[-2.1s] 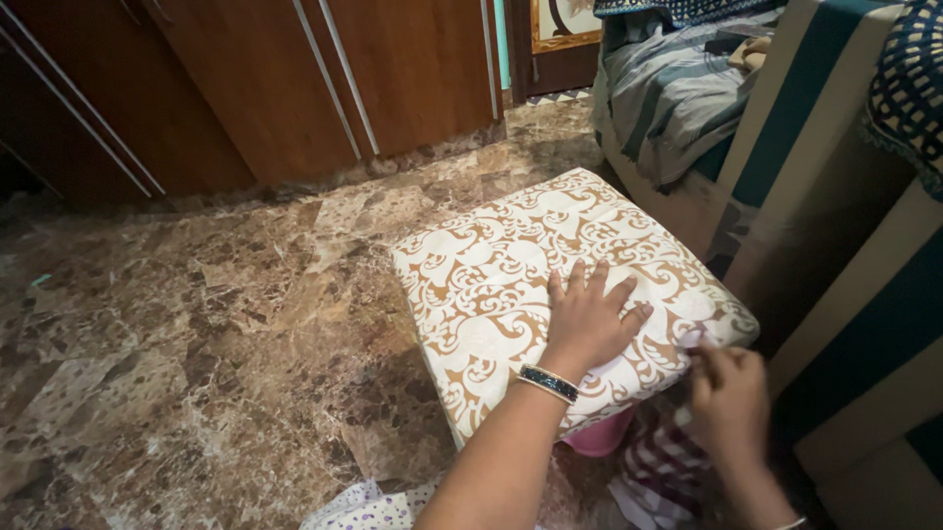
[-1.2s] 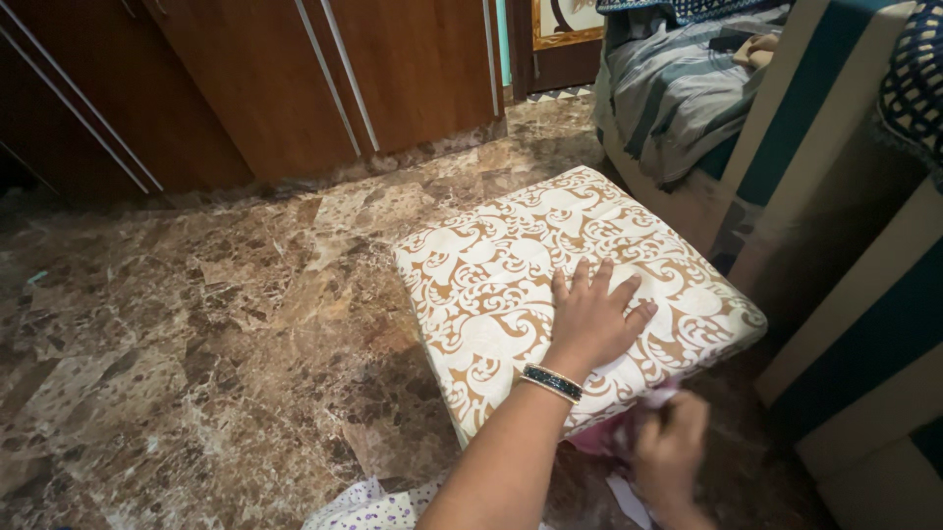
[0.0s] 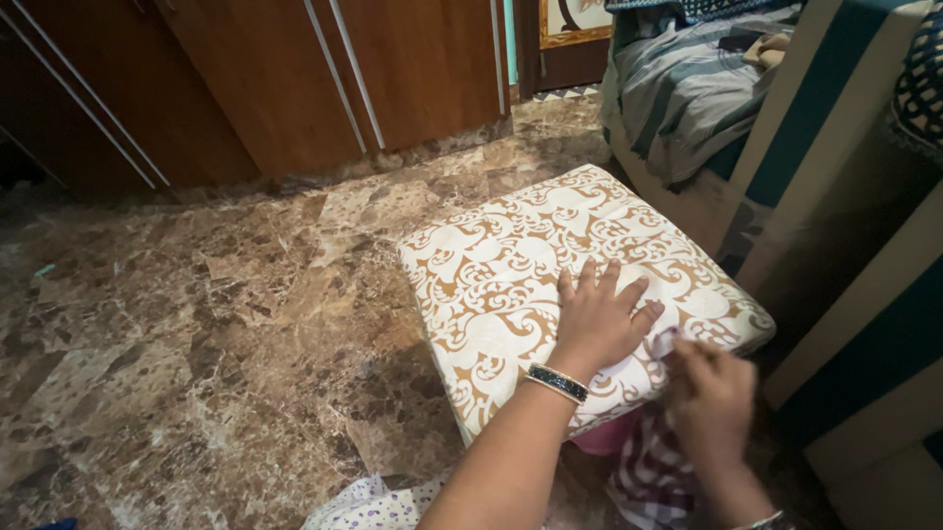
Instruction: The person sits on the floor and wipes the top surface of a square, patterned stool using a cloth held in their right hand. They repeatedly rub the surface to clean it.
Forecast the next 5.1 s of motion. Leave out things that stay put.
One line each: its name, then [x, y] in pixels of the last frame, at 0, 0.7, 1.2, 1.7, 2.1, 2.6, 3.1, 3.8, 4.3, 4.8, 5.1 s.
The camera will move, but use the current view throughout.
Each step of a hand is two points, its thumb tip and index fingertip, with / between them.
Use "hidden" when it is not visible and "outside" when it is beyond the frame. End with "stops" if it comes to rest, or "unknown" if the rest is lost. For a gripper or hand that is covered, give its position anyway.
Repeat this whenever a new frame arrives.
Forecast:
square white and tan patterned cushion: [567, 287] [567, 287] [567, 287] [567, 287] [567, 287] [567, 287] [567, 287] [567, 287] [576, 294] [549, 276] [557, 248]
maroon and white checkered cloth: [651, 464] [632, 458] [636, 470] [661, 457] [627, 438] [691, 430] [615, 436] [716, 419] [722, 412] [679, 424] [629, 455]
left hand: [660, 307]/[646, 279] [660, 306]/[646, 279] [661, 306]/[648, 279] [662, 306]/[649, 279] [664, 305]/[651, 279] [662, 307]/[647, 281] [663, 308]/[648, 282] [652, 452]/[641, 385] [539, 434]/[552, 422] [453, 373]/[445, 351] [415, 334]/[415, 312]
right hand: [674, 367]/[676, 346] [646, 403]/[641, 367] [652, 399]/[647, 363] [726, 372]/[715, 339] [653, 419]/[665, 402] [760, 378]/[770, 366] [629, 424]/[637, 409] [791, 314]/[803, 313] [745, 309]/[749, 295] [728, 340]/[732, 323] [689, 380]/[709, 363]

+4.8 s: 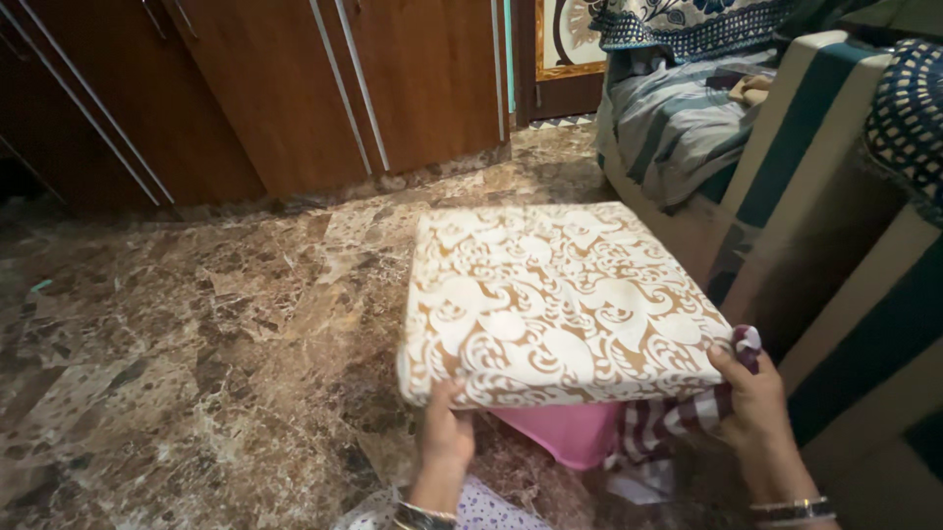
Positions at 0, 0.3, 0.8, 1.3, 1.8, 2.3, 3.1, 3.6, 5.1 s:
square white and tan patterned cushion: [548, 291] [555, 266] [563, 303] [558, 297] stops
maroon and white checkered cloth: [672, 430] [627, 459] [619, 483] [614, 478] [610, 478] [618, 483] [625, 481] [633, 473] [659, 464]
left hand: [458, 385]/[448, 365] [420, 348]/[418, 328] [527, 350]/[491, 305] [657, 347]/[633, 303] [656, 351]/[635, 306] [656, 349]/[635, 305] [654, 347]/[633, 303] [650, 348]/[635, 306] [630, 323]/[621, 297]
right hand: [714, 350]/[716, 334] [681, 386]/[698, 371] [664, 413]/[682, 407] [664, 420]/[683, 409] [657, 411]/[668, 408] [661, 428]/[663, 408] [683, 424]/[683, 412] [687, 362]/[685, 350] [638, 326]/[629, 307]

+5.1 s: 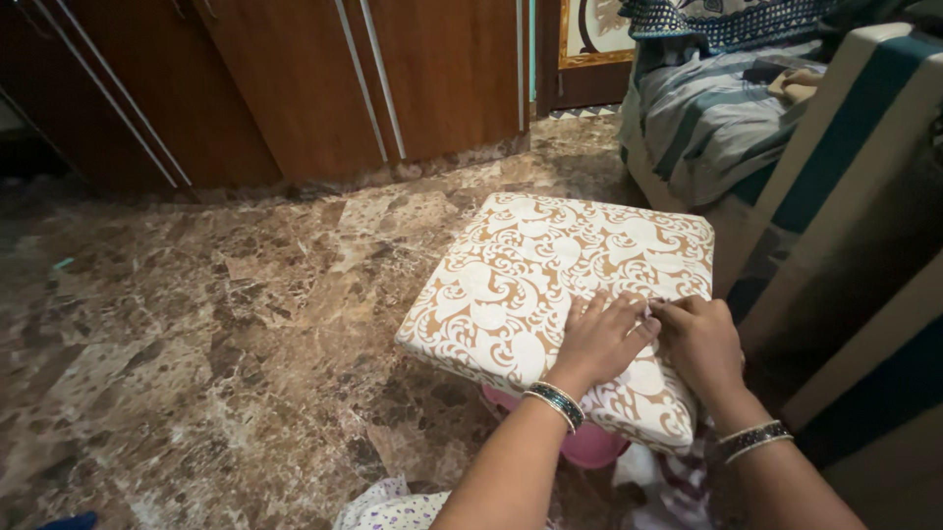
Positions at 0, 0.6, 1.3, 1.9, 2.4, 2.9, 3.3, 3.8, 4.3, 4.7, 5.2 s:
maroon and white checkered cloth: [678, 474] [691, 461] [679, 466] [672, 471] [667, 470] [667, 475] [668, 471] [658, 479] [661, 483] [664, 488] [646, 477]
left hand: [654, 328]/[644, 299] [643, 315]/[635, 295] [641, 310]/[636, 291] [639, 312]/[632, 291] [640, 309]/[631, 288] [644, 311]/[632, 290] [641, 312]/[631, 292] [648, 315]/[632, 294] [650, 317]/[633, 296] [667, 335]/[643, 302] [626, 417]/[595, 363]
right hand: [662, 330]/[653, 310] [633, 422]/[611, 392] [639, 330]/[641, 315] [630, 378]/[618, 365] [642, 357]/[632, 340] [638, 378]/[623, 363] [655, 327]/[642, 313] [643, 426]/[621, 407] [655, 367]/[642, 350] [671, 400]/[658, 374] [698, 388]/[693, 373]

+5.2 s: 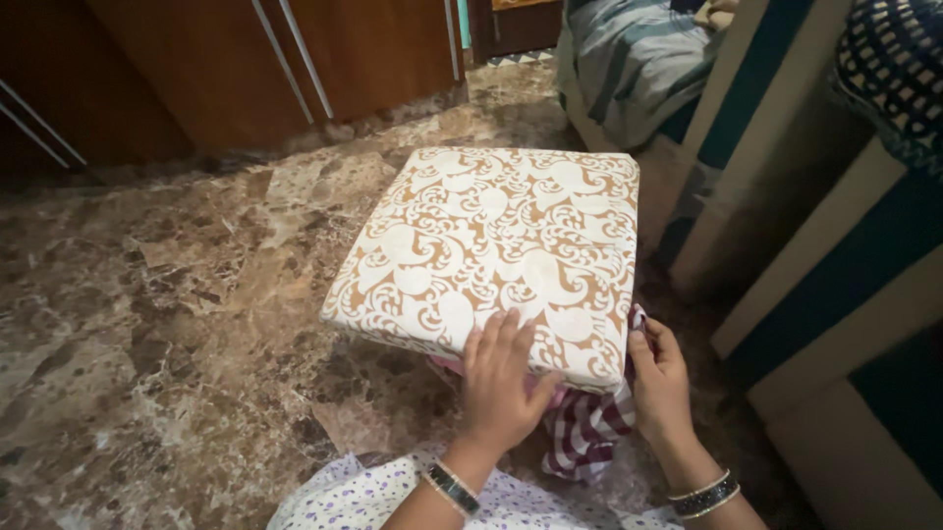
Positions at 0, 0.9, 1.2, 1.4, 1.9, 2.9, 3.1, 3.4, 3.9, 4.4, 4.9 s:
maroon and white checkered cloth: [589, 424] [543, 451] [538, 449] [564, 430] [622, 360] [597, 417] [597, 414] [544, 421] [592, 402] [544, 425] [573, 412]
left hand: [561, 371]/[530, 320] [436, 324]/[424, 300] [430, 315]/[388, 302] [464, 301]/[438, 269] [522, 254]/[519, 244] [562, 292]/[531, 244] [579, 296]/[536, 238] [587, 285]/[535, 230] stops
right hand: [636, 334]/[632, 320] [540, 381]/[551, 356] [550, 373]/[566, 359] [616, 334]/[638, 333] [528, 354]/[516, 328] [588, 336]/[580, 310] [616, 331]/[622, 322] [560, 389]/[569, 380] [628, 322]/[638, 314] [563, 390]/[574, 381] [607, 340]/[618, 336]

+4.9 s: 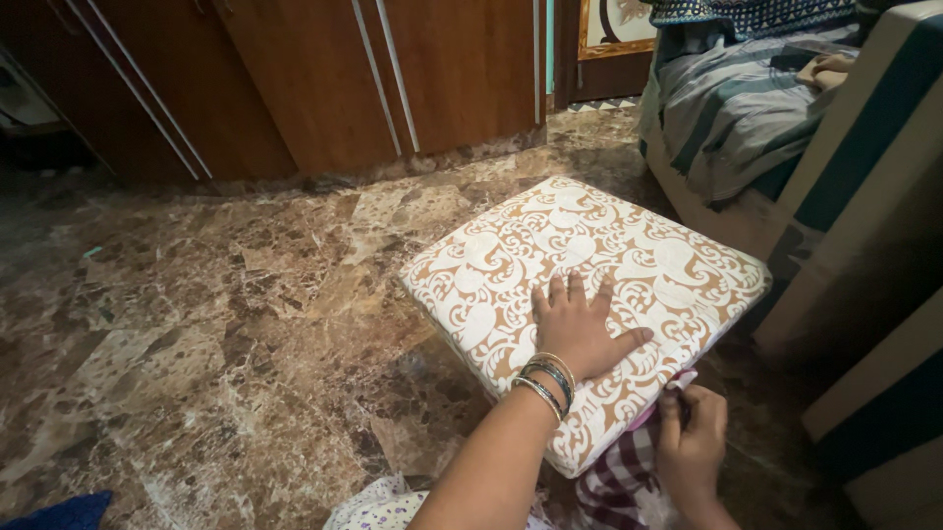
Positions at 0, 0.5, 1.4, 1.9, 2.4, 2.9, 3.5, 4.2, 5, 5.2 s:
maroon and white checkered cloth: [625, 471] [612, 480] [630, 467] [612, 479] [657, 463] [622, 495] [587, 490] [591, 484] [633, 511] [653, 497]
right hand: [668, 399]/[680, 396] [651, 415]/[662, 411] [671, 392]/[687, 385] [636, 414]/[643, 399] [672, 359]/[668, 351] [620, 420]/[611, 395] [614, 453]/[625, 441] [603, 450]/[604, 427] [601, 444]/[586, 400] [649, 397]/[643, 367]

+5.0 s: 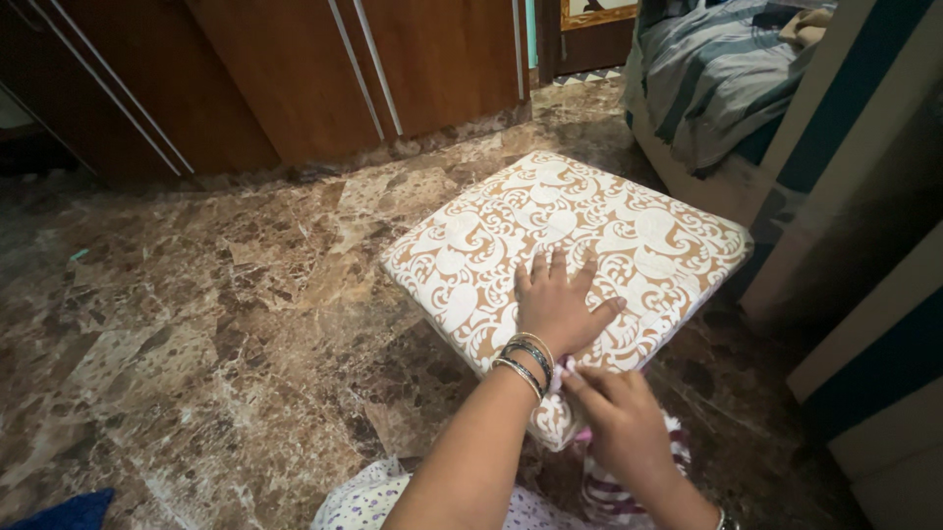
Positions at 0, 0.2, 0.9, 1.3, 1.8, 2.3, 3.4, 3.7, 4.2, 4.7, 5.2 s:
maroon and white checkered cloth: [616, 478] [636, 464] [603, 465] [592, 467] [616, 461] [619, 474] [599, 477] [618, 462] [600, 479] [626, 452] [639, 433]
right hand: [585, 415]/[568, 373] [632, 367]/[624, 338] [634, 383]/[646, 371] [614, 402]/[628, 393] [635, 372]/[634, 349] [605, 389]/[595, 362] [590, 418]/[559, 379] [630, 369]/[610, 337] [590, 399]/[568, 367] [623, 357]/[606, 321] [652, 320]/[633, 295]

